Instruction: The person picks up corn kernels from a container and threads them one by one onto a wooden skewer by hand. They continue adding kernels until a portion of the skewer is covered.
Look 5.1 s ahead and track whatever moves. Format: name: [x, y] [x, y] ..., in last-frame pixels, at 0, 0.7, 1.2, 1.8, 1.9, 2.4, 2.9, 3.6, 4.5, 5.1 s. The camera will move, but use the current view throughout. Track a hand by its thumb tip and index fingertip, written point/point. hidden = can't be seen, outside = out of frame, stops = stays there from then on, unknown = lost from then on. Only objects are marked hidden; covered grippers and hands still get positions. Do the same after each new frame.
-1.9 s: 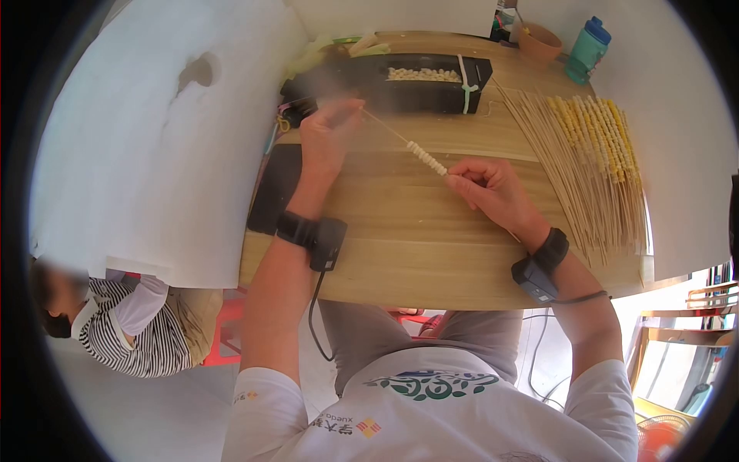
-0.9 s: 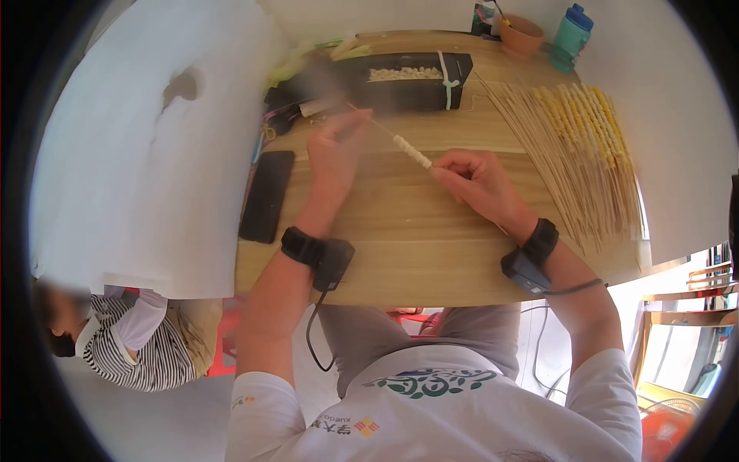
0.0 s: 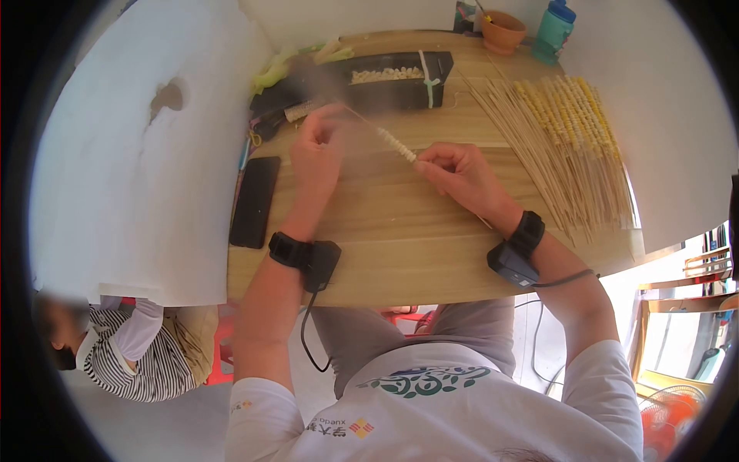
left hand: [345, 125]/[341, 111] [331, 129]/[332, 121] [321, 100]/[320, 94] [374, 79]/[364, 74] [374, 79]/[366, 72] [387, 75]/[384, 72] [398, 75]/[397, 70] [364, 67]/[365, 63] [325, 127]/[327, 120] [322, 123]/[326, 120]

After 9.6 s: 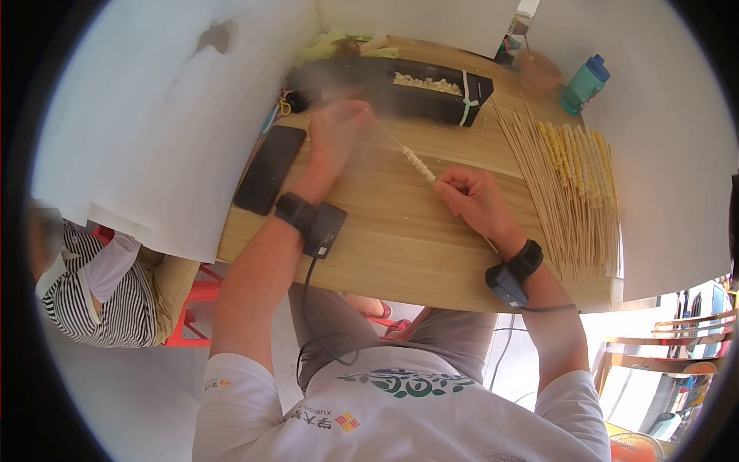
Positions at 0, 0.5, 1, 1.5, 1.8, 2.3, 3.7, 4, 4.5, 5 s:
pale corn kernel: [371, 111] [375, 111] [408, 135] [414, 137] [414, 133] hidden hidden hidden hidden hidden

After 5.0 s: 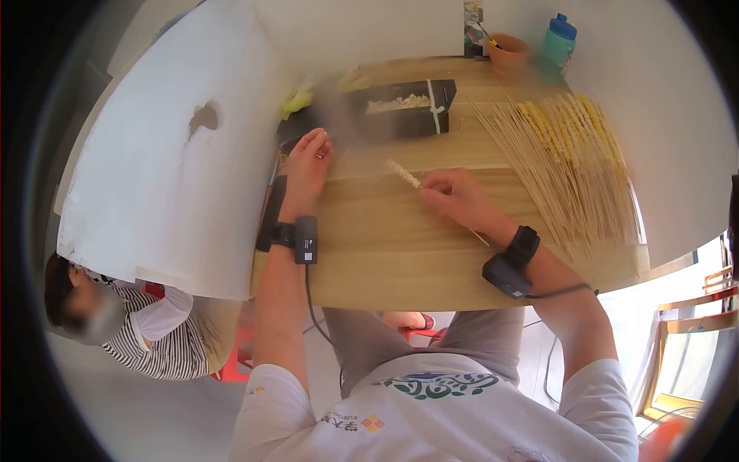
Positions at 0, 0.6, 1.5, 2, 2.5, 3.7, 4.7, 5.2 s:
left hand: [319, 135]/[321, 128] [343, 144]/[344, 141] unknown

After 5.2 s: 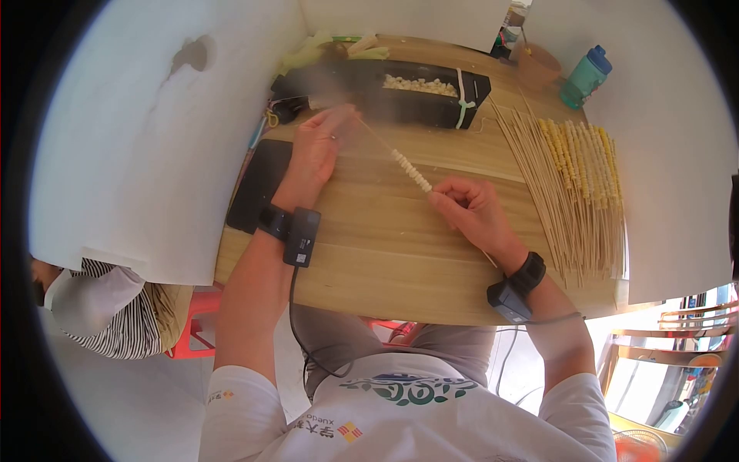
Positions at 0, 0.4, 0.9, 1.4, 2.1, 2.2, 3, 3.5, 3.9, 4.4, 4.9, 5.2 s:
pale corn kernel: [357, 114] [358, 114] [359, 114] [359, 114] [361, 113] [360, 113] [363, 114] [382, 124] [401, 138] [404, 141] hidden hidden
left hand: [343, 108]/[349, 105] [347, 109]/[353, 105] [349, 109]/[353, 105] [349, 110]/[353, 105] [348, 108]/[354, 104] [348, 108]/[354, 105] [349, 111]/[356, 107] [366, 118]/[374, 117] [386, 134]/[394, 132] [390, 133]/[399, 132] [384, 132]/[392, 131] [392, 136]/[400, 132]

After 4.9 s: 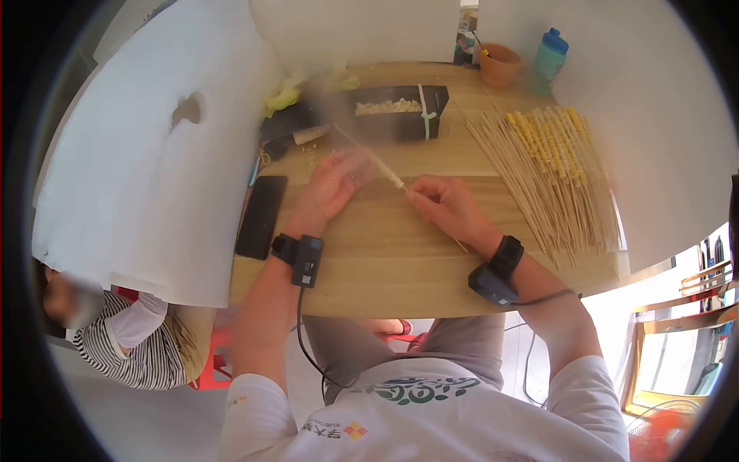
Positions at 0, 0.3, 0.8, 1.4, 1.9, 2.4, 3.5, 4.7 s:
wooden skewer with pale corn kernels: [394, 178] [398, 181] [415, 157] [419, 153] [415, 153] [421, 150] [398, 178] [391, 188]
pale corn kernel: hidden hidden hidden hidden hidden [366, 96] [336, 144] [332, 143]
left hand: [357, 154]/[364, 152] [363, 156]/[370, 152] [356, 116]/[360, 116] [375, 106]/[369, 101] [372, 111]/[370, 109] [365, 101]/[363, 98] [333, 147]/[336, 142] [331, 146]/[335, 139]
right hand: [411, 197]/[415, 204] [413, 196]/[414, 203] [425, 179]/[424, 185] [430, 175]/[431, 179] [425, 177]/[423, 180] [430, 172]/[429, 178] [412, 193]/[414, 202] [407, 202]/[410, 210]

